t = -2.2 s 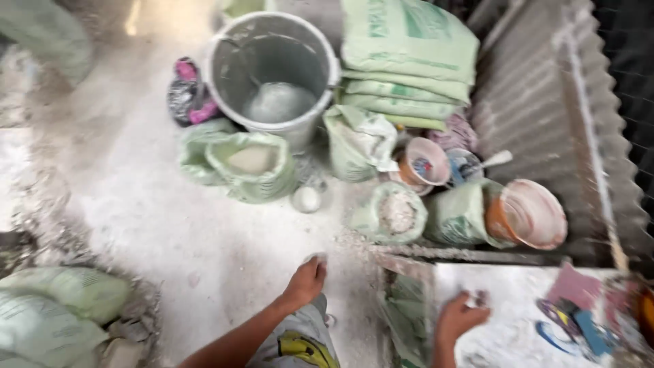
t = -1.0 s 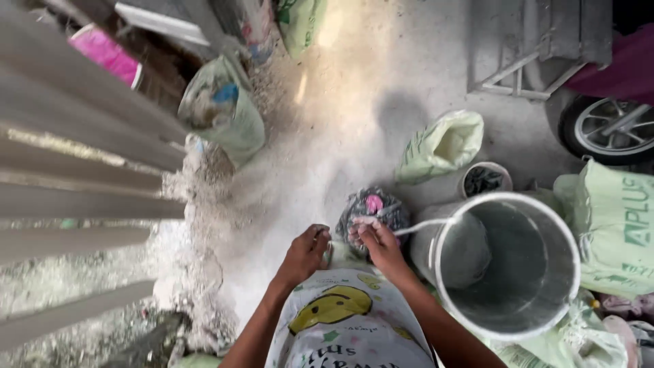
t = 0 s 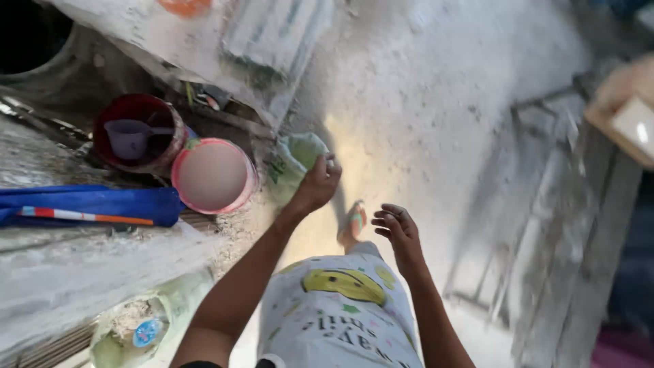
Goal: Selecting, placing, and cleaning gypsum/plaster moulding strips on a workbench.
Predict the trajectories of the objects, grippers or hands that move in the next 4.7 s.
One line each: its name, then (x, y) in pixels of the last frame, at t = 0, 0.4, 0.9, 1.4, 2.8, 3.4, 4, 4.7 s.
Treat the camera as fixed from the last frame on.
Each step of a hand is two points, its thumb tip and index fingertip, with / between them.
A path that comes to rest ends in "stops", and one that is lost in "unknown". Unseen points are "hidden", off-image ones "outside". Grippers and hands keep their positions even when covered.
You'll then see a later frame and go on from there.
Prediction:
orange plastic scraper: hidden outside outside outside outside (324, 17) (409, 246) outside
left hand: (343, 172)/(338, 159) (338, 33)/(322, 36) outside outside outside (331, 69)/(325, 77) (390, 244)/(379, 246) outside
right hand: (392, 219)/(385, 210) (402, 56)/(392, 56) outside outside outside outside (343, 184)/(334, 192) outside

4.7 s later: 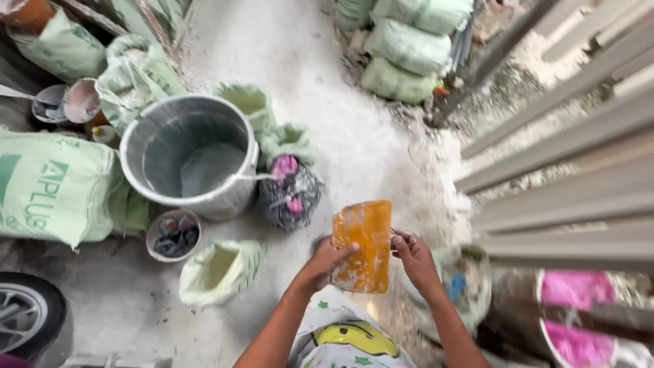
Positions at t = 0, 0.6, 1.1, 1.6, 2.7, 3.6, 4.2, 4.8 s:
orange plastic scraper: (363, 246) (367, 23) outside outside outside outside outside outside
left hand: (355, 243)/(359, 232) (365, 16)/(368, 17) outside outside outside outside outside outside
right hand: (398, 238)/(392, 231) (396, 34)/(395, 45) outside outside outside outside stops

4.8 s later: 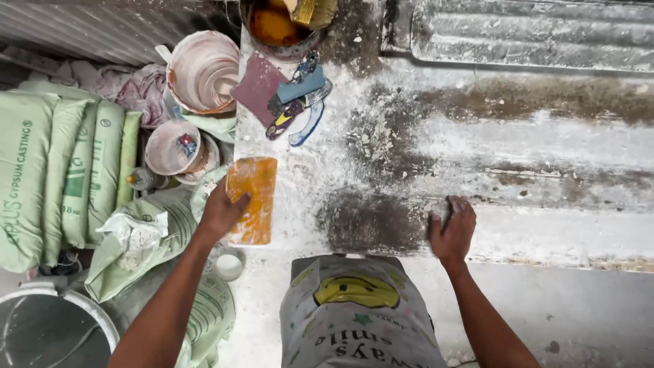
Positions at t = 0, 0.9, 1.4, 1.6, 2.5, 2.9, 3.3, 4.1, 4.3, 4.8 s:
orange plastic scraper: (251, 200) (364, 168) (385, 148) (412, 135) (368, 120) (511, 130) (410, 199) (506, 199) (391, 198) (540, 238)
left hand: (255, 191)/(252, 170) (359, 160)/(351, 139) (384, 139)/(380, 131) (413, 126)/(408, 111) (372, 111)/(368, 98) (514, 121)/(507, 100) (411, 194)/(396, 180) (501, 187)/(485, 165) (396, 193)/(386, 184) (538, 238)/(532, 214)
right hand: (437, 213)/(450, 196) (439, 212)/(454, 194) (470, 203)/(486, 185) (477, 202)/(489, 187) (557, 212)/(577, 198) (567, 196)/(582, 177) (570, 195)/(581, 173) (567, 216)/(576, 196) (599, 247)/(622, 232) (568, 268)/(557, 258)

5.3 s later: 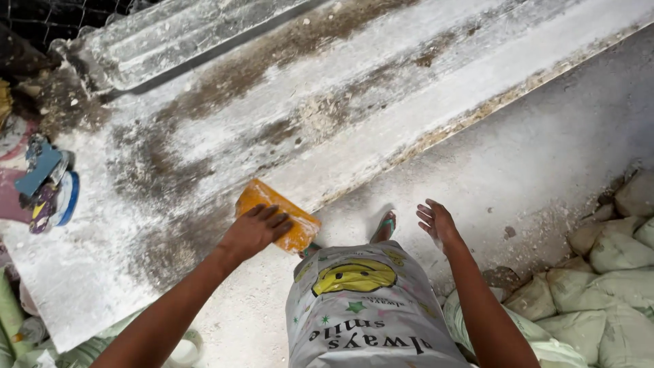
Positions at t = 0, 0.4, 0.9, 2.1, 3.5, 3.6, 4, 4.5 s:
orange plastic scraper: (278, 215) (414, 128) (260, 172) (381, 75) (313, 129) (367, 107) (480, 10) outside
left hand: (277, 232)/(292, 221) (420, 146)/(424, 139) (265, 159)/(255, 158) (366, 66)/(350, 53) (307, 123)/(295, 118) (363, 102)/(358, 102) (473, 11)/outside outside
right hand: (433, 204)/(426, 201) (466, 149)/(462, 146) (437, 101)/(437, 85) (423, 83)/(424, 68) (490, 57)/(487, 51) (491, 48)/(488, 37) (525, 13)/outside (528, 10)/outside

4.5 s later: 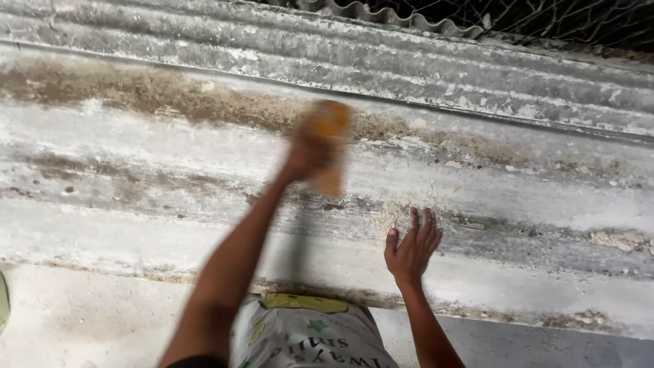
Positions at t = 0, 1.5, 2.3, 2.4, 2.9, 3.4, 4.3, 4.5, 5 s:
orange plastic scraper: (328, 148) (314, 287) (491, 314) (492, 316) (367, 235) (440, 227) (519, 216) (375, 160) (471, 170)
left hand: (328, 145)/(327, 119) (302, 295)/(325, 291) (487, 327)/(495, 324) (477, 319)/(496, 315) (371, 234)/(359, 206) (439, 227)/(427, 204) (506, 215)/(496, 185) (382, 160)/(370, 130) (470, 158)/(484, 126)
right hand: (393, 229)/(414, 209) (406, 343)/(407, 336) (469, 345)/(465, 332) (488, 348)/(483, 335) (539, 339)/(539, 323) (557, 299)/(563, 286) (597, 273)/(606, 260) (593, 270)/(604, 259) (590, 275)/(599, 264)

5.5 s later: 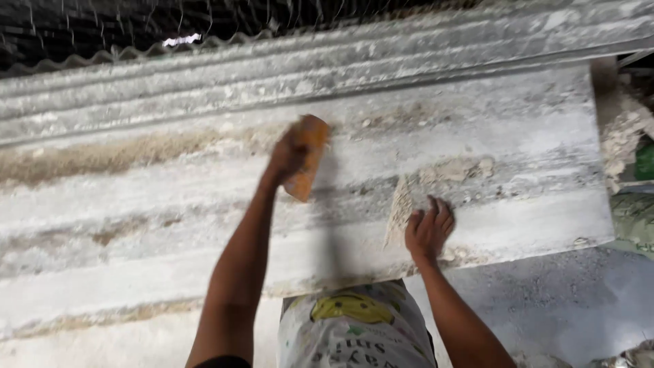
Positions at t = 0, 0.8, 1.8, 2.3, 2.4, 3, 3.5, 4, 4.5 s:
orange plastic scraper: (307, 157) (438, 130) (406, 188) (439, 179) (444, 179) (478, 170) (394, 195) (508, 165) (506, 121)
left hand: (301, 147)/(296, 123) (435, 118)/(439, 91) (406, 185)/(392, 162) (426, 176)/(416, 156) (436, 172)/(424, 151) (463, 164)/(455, 144) (399, 188)/(387, 170) (501, 161)/(492, 140) (496, 112)/(490, 92)
right hand: (418, 208)/(431, 194) (518, 200)/(529, 185) (522, 201)/(530, 187) (543, 199)/(550, 184) (544, 200)/(549, 186) (542, 201)/(554, 185) (544, 197)/(555, 181) stops

